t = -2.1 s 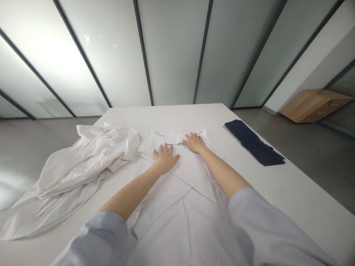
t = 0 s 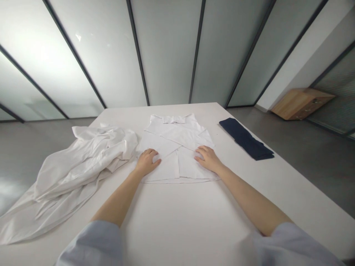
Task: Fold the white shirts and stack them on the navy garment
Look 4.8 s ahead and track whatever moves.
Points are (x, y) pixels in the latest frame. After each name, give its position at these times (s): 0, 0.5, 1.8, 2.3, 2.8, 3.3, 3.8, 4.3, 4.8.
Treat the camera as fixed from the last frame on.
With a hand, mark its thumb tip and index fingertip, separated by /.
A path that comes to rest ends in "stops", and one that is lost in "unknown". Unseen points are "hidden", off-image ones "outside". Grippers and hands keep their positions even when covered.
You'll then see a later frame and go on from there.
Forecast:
white shirt: (177, 148) (177, 145) (176, 139) (178, 139) (182, 149) (179, 148) (179, 152) (178, 151) (177, 149)
left hand: (159, 159)/(158, 156) (160, 159)/(160, 158) (152, 162)/(160, 156) (143, 156)/(150, 149) (139, 161)/(143, 157) (142, 129)/(141, 124) (165, 150)/(160, 143) (159, 151)/(158, 146) (165, 156)/(162, 146)
right hand: (195, 157)/(194, 152) (193, 159)/(192, 154) (202, 158)/(194, 154) (214, 150)/(206, 146) (231, 165)/(225, 168) (209, 125)/(209, 122) (192, 148)/(194, 142) (193, 149)/(195, 142) (180, 160)/(177, 154)

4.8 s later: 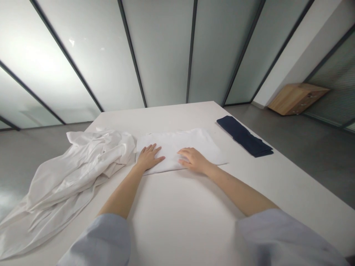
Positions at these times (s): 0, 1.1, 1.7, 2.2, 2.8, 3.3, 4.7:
white shirt: (175, 150) (182, 157) (182, 158) (182, 158) (180, 159) (181, 157) (175, 144)
left hand: (164, 157)/(160, 148) (161, 150)/(161, 150) (167, 148)/(160, 146) (167, 143)/(158, 135) (165, 150)/(164, 141) (163, 150)/(163, 140) (153, 160)/(159, 149)
right hand: (179, 161)/(176, 155) (198, 145)/(202, 143) (200, 146)/(201, 147) (196, 146)/(197, 139) (200, 150)/(194, 142) (201, 146)/(196, 139) (197, 156)/(191, 148)

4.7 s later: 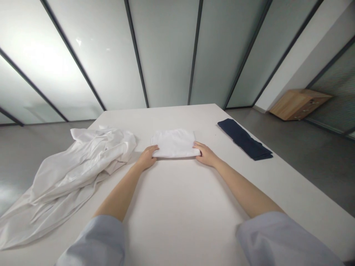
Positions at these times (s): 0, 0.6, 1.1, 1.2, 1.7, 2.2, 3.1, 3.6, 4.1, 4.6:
white shirt: (175, 144) (175, 146) (174, 147) (175, 147) (174, 150) (174, 149) (171, 153) (173, 154) (218, 147) (245, 128)
left hand: (153, 159)/(160, 149) (154, 158)/(160, 153) (156, 148)/(156, 150) (155, 147)/(156, 151) (155, 147)/(153, 153) (171, 149)/(169, 142) (149, 146)/(147, 143) (148, 146)/(146, 143) (150, 146)/(149, 144) (152, 150)/(149, 145)
right hand: (197, 157)/(191, 149) (195, 156)/(191, 151) (196, 146)/(194, 147) (196, 145)/(196, 149) (195, 148)/(197, 149) (182, 147)/(181, 140) (175, 152)/(176, 147) (179, 154)/(178, 153) (219, 141)/(222, 144) (247, 120)/(252, 123)

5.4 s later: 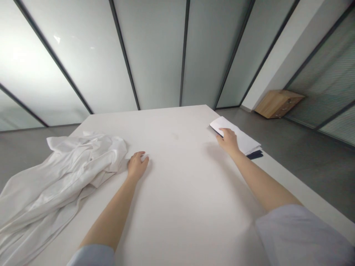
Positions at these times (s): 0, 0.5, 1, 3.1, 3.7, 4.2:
white button-up shirt: (69, 166) (69, 166) (69, 166) (186, 151) (180, 150) (180, 153)
left hand: (146, 158)/(145, 154) (152, 161)/(149, 155) (151, 162)/(149, 155) (162, 168)/(164, 159) (173, 167)/(163, 164) (160, 147)/(153, 149)
right hand: (217, 135)/(217, 129) (184, 155)/(184, 149) (184, 156)/(183, 150) (233, 136)/(230, 134) (196, 153)/(195, 146) (194, 161)/(200, 161)

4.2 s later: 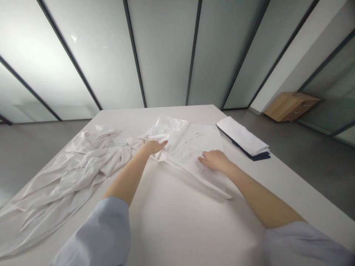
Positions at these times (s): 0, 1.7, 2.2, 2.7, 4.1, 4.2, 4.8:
white button-up shirt: (186, 149) (180, 172) (173, 167) (177, 166) (175, 191) (174, 191) (174, 182)
right hand: (199, 158)/(205, 159) (187, 142)/(187, 147) (176, 158)/(172, 156) (246, 127)/(244, 124) (188, 151)/(190, 147) (187, 145)/(189, 141) (182, 135)/(182, 127)

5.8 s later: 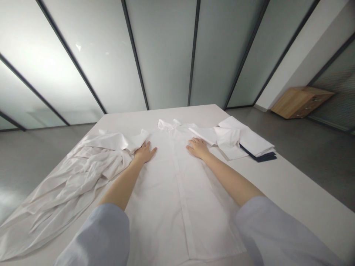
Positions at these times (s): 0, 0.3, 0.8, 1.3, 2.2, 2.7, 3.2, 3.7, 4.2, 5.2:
left hand: (155, 148)/(149, 143) (161, 151)/(155, 145) stops
right hand: (187, 147)/(188, 142) (188, 151)/(191, 144) (189, 148)/(190, 142) (190, 149)/(190, 144) (229, 139)/(226, 142) (196, 141)/(193, 141) (206, 145)/(204, 146) (206, 145)/(204, 147) (206, 146)/(204, 147) (203, 136)/(206, 136)

